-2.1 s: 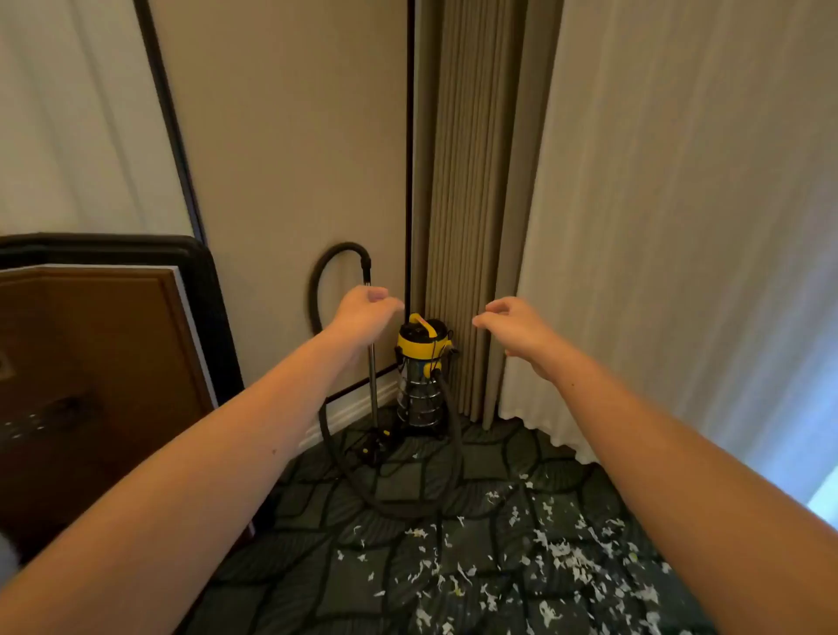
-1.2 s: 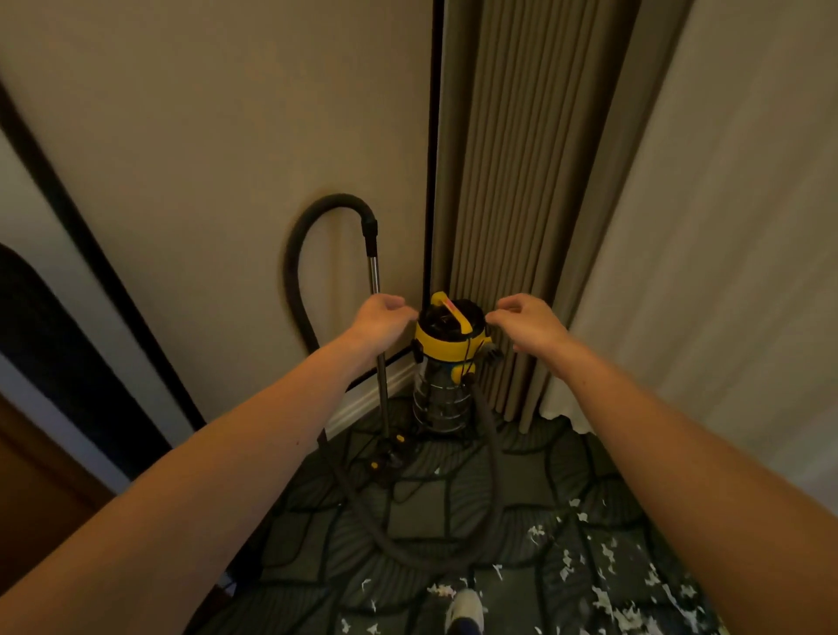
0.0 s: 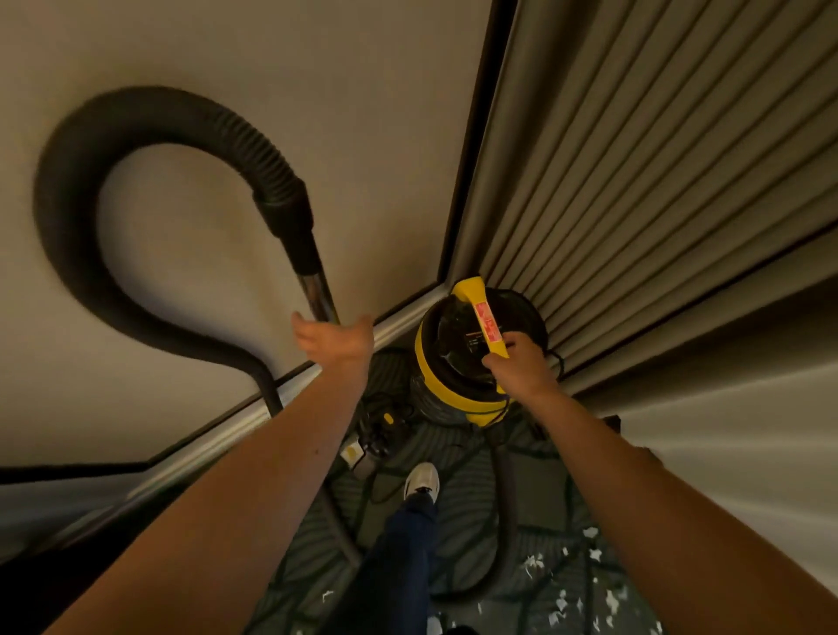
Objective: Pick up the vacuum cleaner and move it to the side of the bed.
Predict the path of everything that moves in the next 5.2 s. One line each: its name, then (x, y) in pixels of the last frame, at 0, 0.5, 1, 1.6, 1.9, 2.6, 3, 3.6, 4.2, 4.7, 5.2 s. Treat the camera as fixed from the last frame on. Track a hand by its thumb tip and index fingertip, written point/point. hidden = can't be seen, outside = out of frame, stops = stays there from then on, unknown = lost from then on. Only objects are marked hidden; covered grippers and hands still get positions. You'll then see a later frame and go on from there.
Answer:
yellow and black vacuum canister: (474, 354) (483, 359) (486, 358) (483, 366) (488, 383) (445, 459) (380, 596) outside outside outside outside
metal vacuum wand with hose and nozzle: (321, 304) (325, 317) (368, 313) (347, 339) (329, 364) (141, 628) outside outside outside outside outside
left hand: (369, 314)/(297, 317) (348, 299)/(344, 310) (385, 295)/(373, 307) (377, 326)/(370, 341) (363, 370)/(353, 382) outside outside unknown
right hand: (483, 357)/(498, 339) (471, 344)/(487, 333) (475, 344)/(493, 328) (476, 356)/(478, 362) (485, 379)/(490, 390) (431, 531)/(443, 538) outside outside outside outside outside

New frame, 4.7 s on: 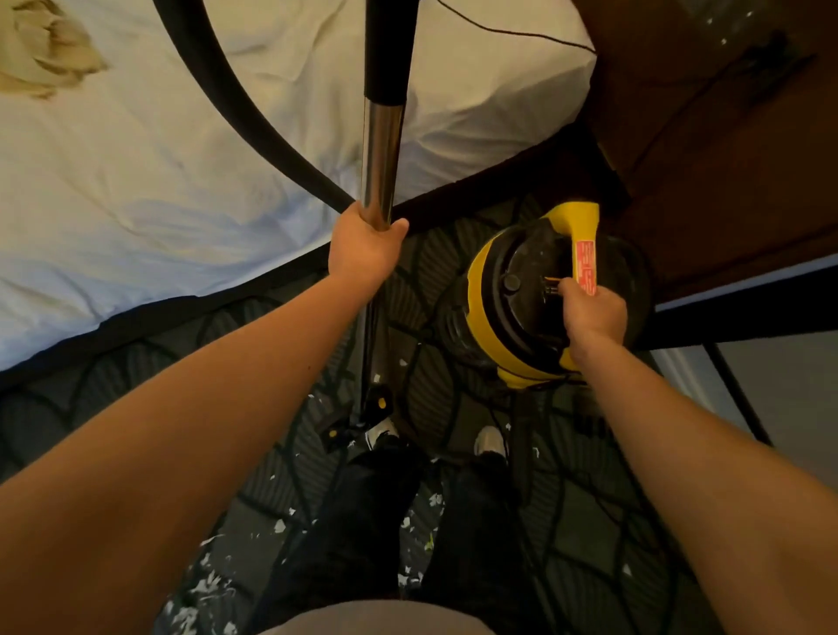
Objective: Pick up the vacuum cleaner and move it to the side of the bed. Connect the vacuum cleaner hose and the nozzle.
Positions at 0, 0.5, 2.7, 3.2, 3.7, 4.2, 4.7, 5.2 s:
yellow and black vacuum canister: (545, 299) (526, 229) (508, 226) stops
metal vacuum wand with hose and nozzle: (376, 209) (408, 178) outside outside outside outside (384, 630) (444, 403)
left hand: (402, 216)/(385, 221) (429, 186)/(417, 191) unknown
right hand: (564, 283)/(561, 290) (527, 195)/(527, 205) outside outside outside outside (370, 574)/(377, 571) (433, 371)/(432, 371)

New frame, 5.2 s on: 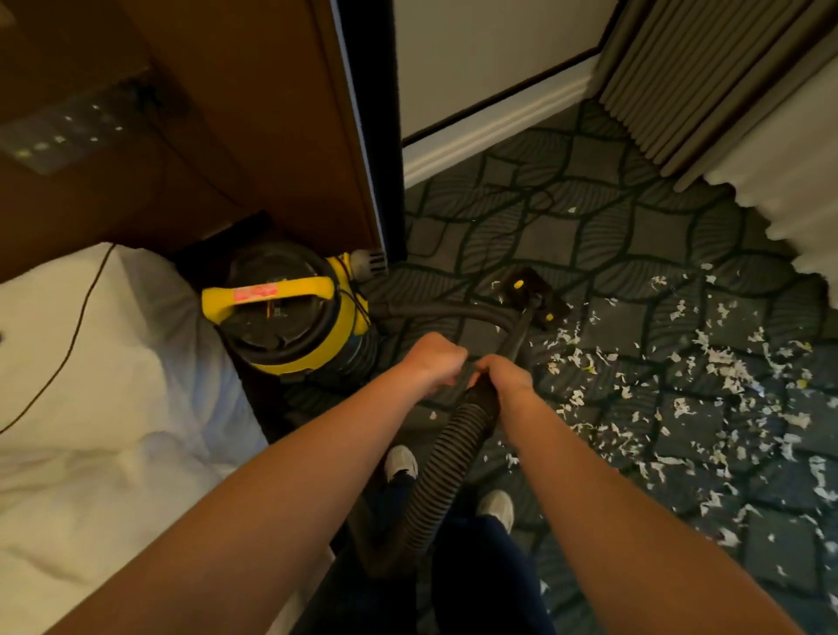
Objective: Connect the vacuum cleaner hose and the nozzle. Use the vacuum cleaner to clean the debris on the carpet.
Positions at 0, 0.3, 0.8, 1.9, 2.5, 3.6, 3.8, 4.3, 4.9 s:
metal vacuum wand with hose and nozzle: (505, 359) (445, 351) (376, 336) (340, 334) (343, 334) (457, 354) (527, 351) (639, 264) (599, 278)
left hand: (463, 357)/(467, 366) (381, 341)/(387, 347) (273, 308)/(272, 327) (239, 310)/(213, 312) (247, 311)/(221, 309) (452, 346)/(460, 354) (517, 347)/(525, 357) (627, 283)/(633, 295) (602, 297)/(592, 299)
right hand: (475, 372)/(477, 373) (403, 368)/(406, 365) (326, 344)/(353, 347) (310, 342)/(330, 352) (312, 343)/(334, 349) (423, 378)/(428, 375) (490, 382)/(494, 376) (610, 309)/(614, 302) (579, 317)/(588, 301)

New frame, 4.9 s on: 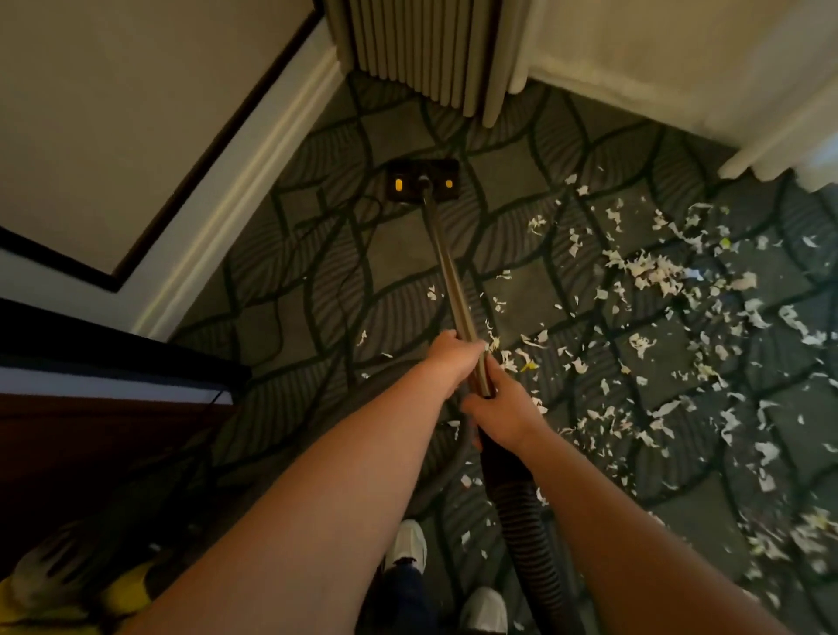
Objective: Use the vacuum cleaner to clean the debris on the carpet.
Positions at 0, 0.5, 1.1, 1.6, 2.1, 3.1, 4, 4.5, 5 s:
metal vacuum wand with hose and nozzle: (462, 317) (499, 342) (633, 473) (693, 546) (791, 609) outside outside outside outside
left hand: (483, 341)/(474, 342) (526, 364)/(498, 359) (660, 490)/(650, 506) (741, 579)/(702, 579) outside/(773, 610) outside outside outside outside
right hand: (468, 401)/(468, 360) (513, 426)/(506, 384) (683, 599)/(645, 526) outside/(729, 626) outside outside outside outside outside

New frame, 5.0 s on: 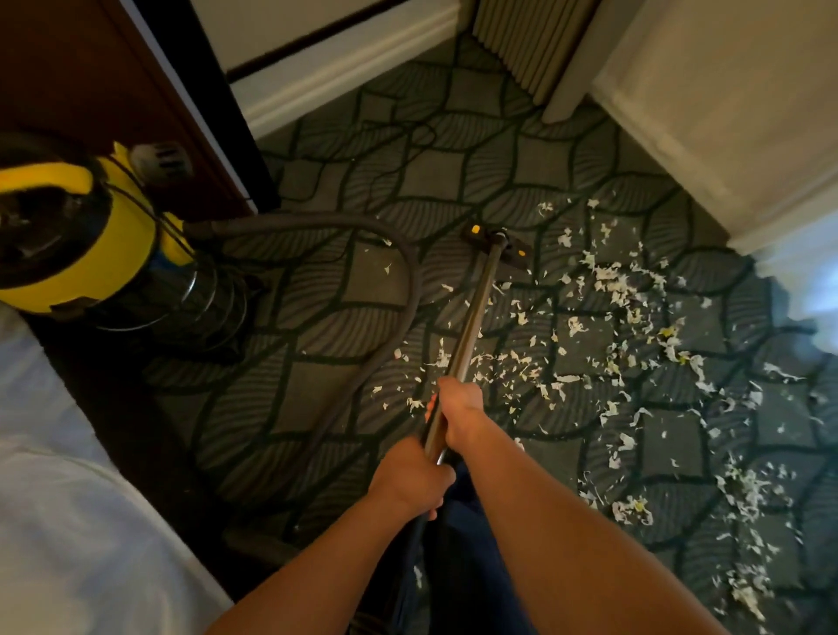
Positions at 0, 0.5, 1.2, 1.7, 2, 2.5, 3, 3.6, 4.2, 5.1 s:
metal vacuum wand with hose and nozzle: (462, 356) (563, 202) (586, 197) (566, 211) (545, 229) (499, 255) (467, 282) (443, 324) (405, 375) (355, 409)
left hand: (442, 473)/(446, 472) (545, 272)/(549, 274) (568, 242)/(569, 238) (549, 258)/(547, 260) (527, 282)/(528, 283) (477, 312)/(476, 316) (438, 352)/(439, 353) (389, 412)/(387, 412) (332, 475)/(333, 467) (285, 500)/(278, 493)
right hand: (441, 385)/(432, 387) (540, 230)/(532, 234) (567, 215)/(562, 224) (541, 232)/(534, 240) (522, 252)/(515, 258) (478, 275)/(472, 281) (445, 307)/(438, 311) (411, 344)/(407, 350) (373, 394)/(370, 398) (325, 422)/(329, 427)

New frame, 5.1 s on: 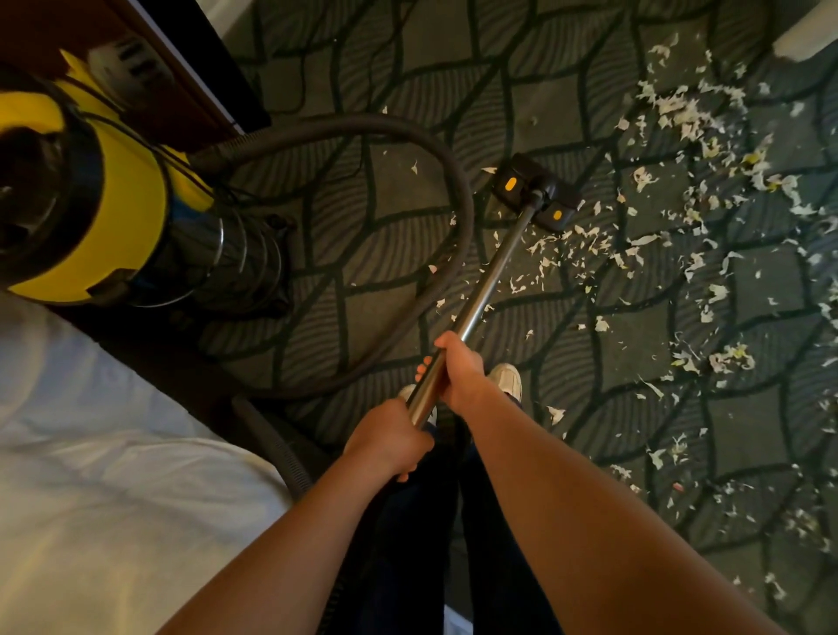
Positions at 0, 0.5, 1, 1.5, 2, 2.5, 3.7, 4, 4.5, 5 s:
metal vacuum wand with hose and nozzle: (465, 322) (496, 289) (584, 191) (746, 62) (778, 11) (786, 2) (733, 66) (717, 89) (697, 114) (673, 137)
left hand: (426, 434)/(418, 428) (442, 413)/(437, 408) (530, 301)/(531, 300) (703, 159)/(708, 161) (756, 93)/(752, 99) (769, 81)/(764, 85) (723, 150)/(715, 156) (705, 174)/(703, 177) (683, 199)/(690, 200) (659, 222)/(658, 226)
right hand: (433, 345)/(433, 350) (467, 313)/(461, 323) (550, 215)/(536, 232) (698, 95)/(684, 111) (738, 42)/(726, 59) (744, 38)/(741, 47) (690, 105)/(683, 117) (672, 126)/(664, 144) (652, 149)/(643, 163) (631, 166)/(627, 178)

